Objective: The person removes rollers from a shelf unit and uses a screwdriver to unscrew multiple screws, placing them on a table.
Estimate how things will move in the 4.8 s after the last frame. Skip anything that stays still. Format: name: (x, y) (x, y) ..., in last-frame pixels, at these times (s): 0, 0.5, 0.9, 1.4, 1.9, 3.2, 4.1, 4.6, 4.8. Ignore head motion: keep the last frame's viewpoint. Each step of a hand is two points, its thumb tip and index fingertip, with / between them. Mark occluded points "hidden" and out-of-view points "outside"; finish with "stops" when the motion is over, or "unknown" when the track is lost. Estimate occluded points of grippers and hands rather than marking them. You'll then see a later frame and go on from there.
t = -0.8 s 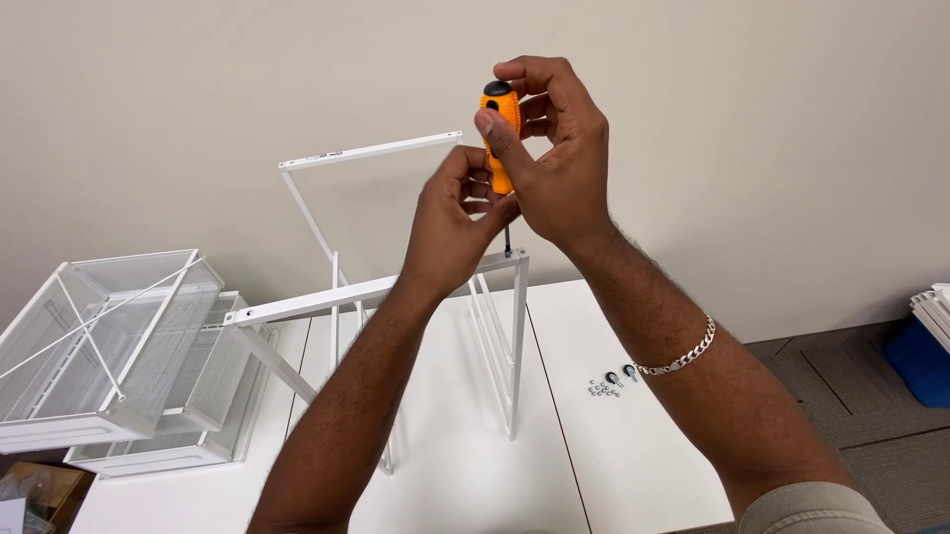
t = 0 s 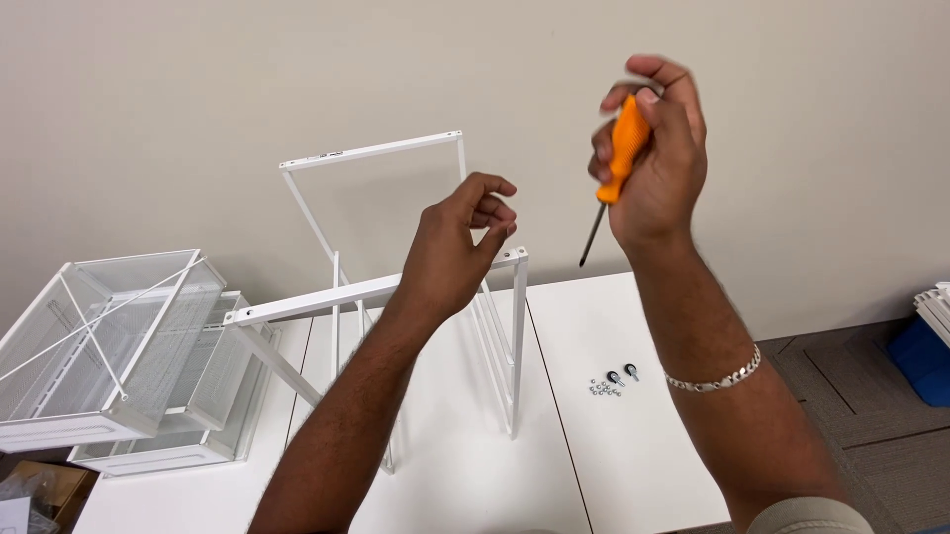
orange-handled screwdriver: (620, 160) (642, 272) (692, 293) (641, 384) (634, 388) (562, 411) stops
small silver screw: (512, 225) (609, 227) (641, 270) hidden hidden hidden hidden hidden hidden
white metal crossbar: (371, 288) (371, 288) (371, 288) (371, 288) (371, 288) (371, 288) (401, 280) stops
left hand: (506, 231)/(515, 206) (609, 233)/(600, 228) (634, 302)/(631, 280) (534, 464)/(533, 458) (476, 487)/(475, 485) (323, 418)/(319, 416) (250, 309)/(269, 300) stops
right hand: (644, 97)/(638, 72) (613, 234)/(612, 223) (647, 276)/(658, 264) (635, 393)/(635, 380) (627, 393)/(630, 383) (593, 270)/(577, 267) (526, 248)/(519, 248) (527, 253)/(525, 250) (529, 253)/(528, 252)

